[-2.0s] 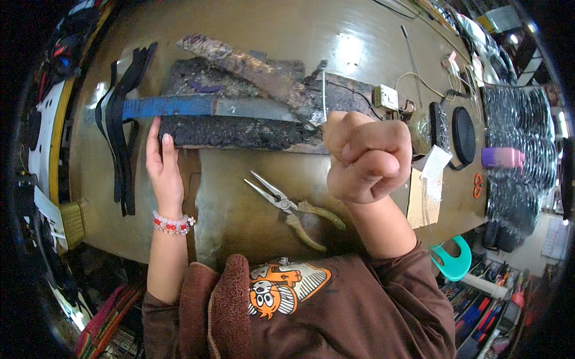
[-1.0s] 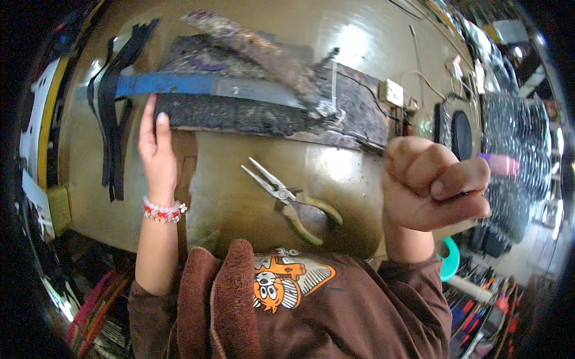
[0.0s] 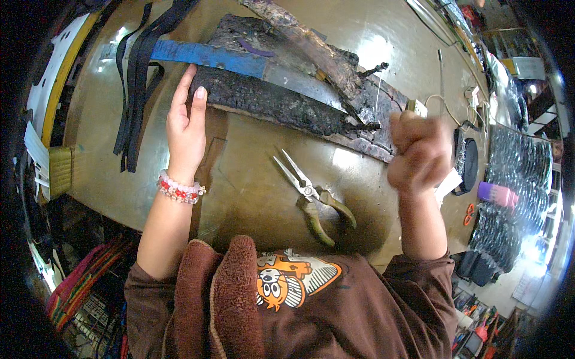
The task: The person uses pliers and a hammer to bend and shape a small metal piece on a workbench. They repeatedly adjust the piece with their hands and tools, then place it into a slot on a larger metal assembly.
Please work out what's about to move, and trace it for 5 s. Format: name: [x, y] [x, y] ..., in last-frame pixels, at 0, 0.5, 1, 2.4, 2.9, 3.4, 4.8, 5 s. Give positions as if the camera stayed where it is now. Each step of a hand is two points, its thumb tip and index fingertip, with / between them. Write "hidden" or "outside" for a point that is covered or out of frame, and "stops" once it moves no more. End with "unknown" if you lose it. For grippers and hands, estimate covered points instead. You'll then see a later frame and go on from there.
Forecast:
needle-nose pliers with olive handles: [314, 197] [314, 197] [314, 197] [314, 197] [314, 197] [314, 197] [353, 184] [365, 178]
dark metal wrench: [377, 134] [374, 131] [372, 129] [373, 152] [374, 147] [377, 148] [356, 168] [356, 168]
left hand: [201, 88]/[192, 66] [197, 86]/[190, 67] [209, 84]/[199, 62] [187, 87]/[181, 68] [187, 89]/[182, 69] [188, 88]/[183, 68] stops
right hand: [438, 159]/[416, 140] [495, 185]/[438, 153] [468, 93]/[413, 107] [313, 247]/[339, 219] [311, 231]/[341, 208] [316, 240]/[343, 211] [354, 206]/[350, 204] [359, 202]/[358, 195]

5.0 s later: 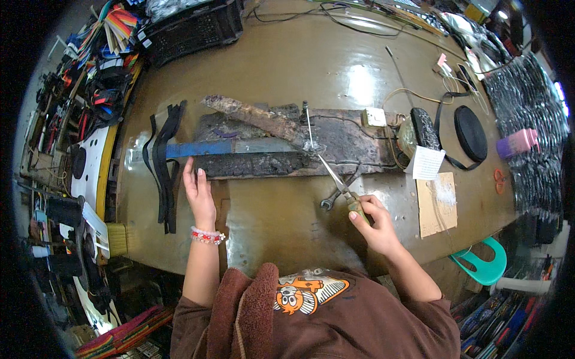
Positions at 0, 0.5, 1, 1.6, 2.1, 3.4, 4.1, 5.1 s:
needle-nose pliers with olive handles: [349, 195] [348, 196] [351, 198] [348, 198] [364, 194] [351, 191] [330, 212] [328, 211]
right hand: [350, 217]/[352, 212] [345, 221]/[358, 219] [354, 219]/[359, 217] [353, 217]/[355, 223] [364, 211]/[366, 220] [355, 220]/[364, 212] [350, 219]/[339, 241] [335, 226]/[319, 234]

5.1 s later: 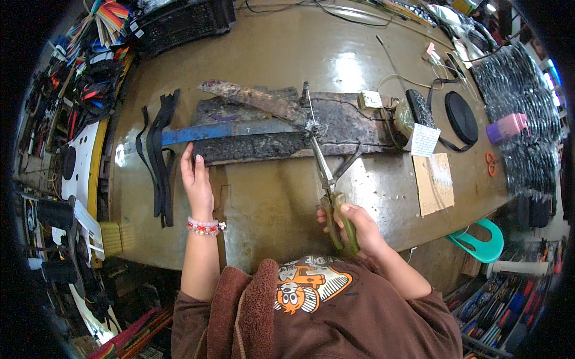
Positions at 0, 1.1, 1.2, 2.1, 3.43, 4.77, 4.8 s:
needle-nose pliers with olive handles: [332, 192] [340, 184] [339, 185] [352, 179] [370, 151] [337, 180] [337, 180]
right hand: [340, 207]/[323, 217] [340, 203]/[345, 209] [342, 200]/[339, 210] [351, 197]/[359, 199] [379, 174]/[391, 167] [348, 185]/[330, 197] [349, 184]/[330, 197]

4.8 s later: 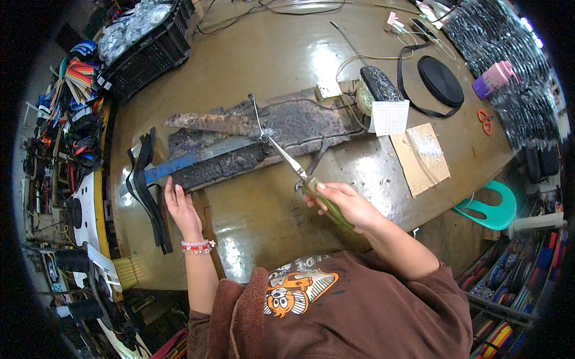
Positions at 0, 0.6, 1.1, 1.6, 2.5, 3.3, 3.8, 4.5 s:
needle-nose pliers with olive handles: [306, 180] [325, 144] [278, 126] [322, 150] [268, 216] [309, 77] [279, 82] [269, 71]
short whitish wire piece: [257, 116] [257, 116] [257, 116] [265, 110] [242, 118] [235, 94] [258, 82] [246, 72]
left hand: [176, 186]/[170, 177] [184, 185]/[178, 176] [185, 181]/[179, 172] [185, 178]/[178, 168] [219, 164]/[208, 156] [215, 83]/[211, 84] [245, 68]/[242, 67] [241, 79]/[237, 81]
right hand: [318, 183]/[306, 198] [328, 158]/[345, 159] [299, 132]/[314, 112] [335, 175]/[347, 168] [274, 234]/[277, 241] [335, 89]/[332, 77] [309, 81]/[300, 65] [289, 70]/[299, 56]

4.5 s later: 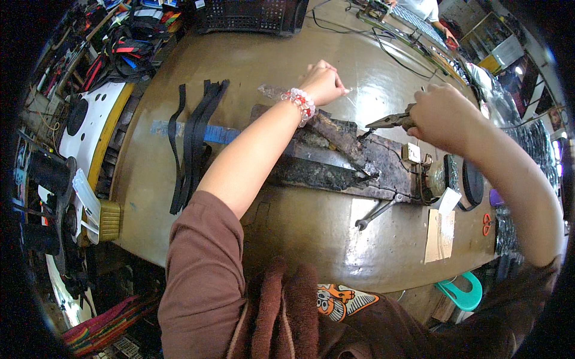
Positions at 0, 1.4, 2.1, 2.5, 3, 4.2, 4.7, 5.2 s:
needle-nose pliers with olive handles: [401, 119] [420, 193] [357, 227] [390, 267] [395, 266] [395, 266] [387, 263] [385, 252]
short whitish wire piece: [350, 91] [365, 117] [156, 280] hidden hidden hidden hidden hidden
long coiled wire: [440, 233] hidden hidden hidden [436, 228] hidden outside [220, 340]
left hand: [346, 95]/[339, 94] [340, 110]/[329, 109] [147, 281]/[145, 282] [115, 277]/[116, 272] [227, 142]/[222, 128] [501, 337]/[506, 304] unknown
right hand: [418, 131]/[429, 125] [418, 195]/[412, 201] [366, 228]/[353, 217] [391, 271]/[401, 262] [432, 222]/[433, 222] unknown

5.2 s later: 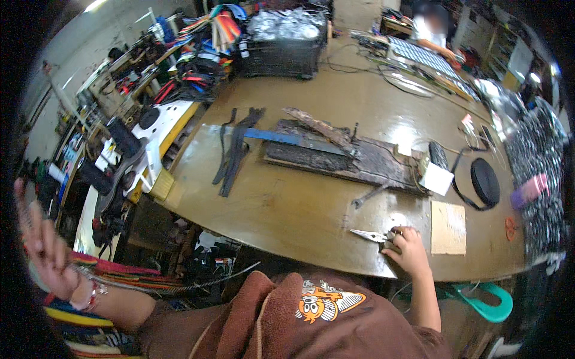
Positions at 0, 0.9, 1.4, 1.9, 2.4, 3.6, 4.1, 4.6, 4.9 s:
needle-nose pliers with olive handles: [386, 238] [306, 202] [305, 201] [282, 194] [284, 193] [278, 195] [344, 174] [439, 225] [439, 225]
long coiled wire: [210, 225] [256, 218] [260, 209] [253, 215] [264, 217] [277, 247] [290, 206] [307, 224] [476, 142]
right hand: [385, 252]/[392, 237] [314, 223]/[327, 213] [308, 219]/[319, 203] [284, 208]/[297, 191] [287, 206]/[292, 185] [281, 202]/[286, 185] [348, 191]/[348, 172] [437, 215]/[442, 195] [478, 91]/[453, 81]

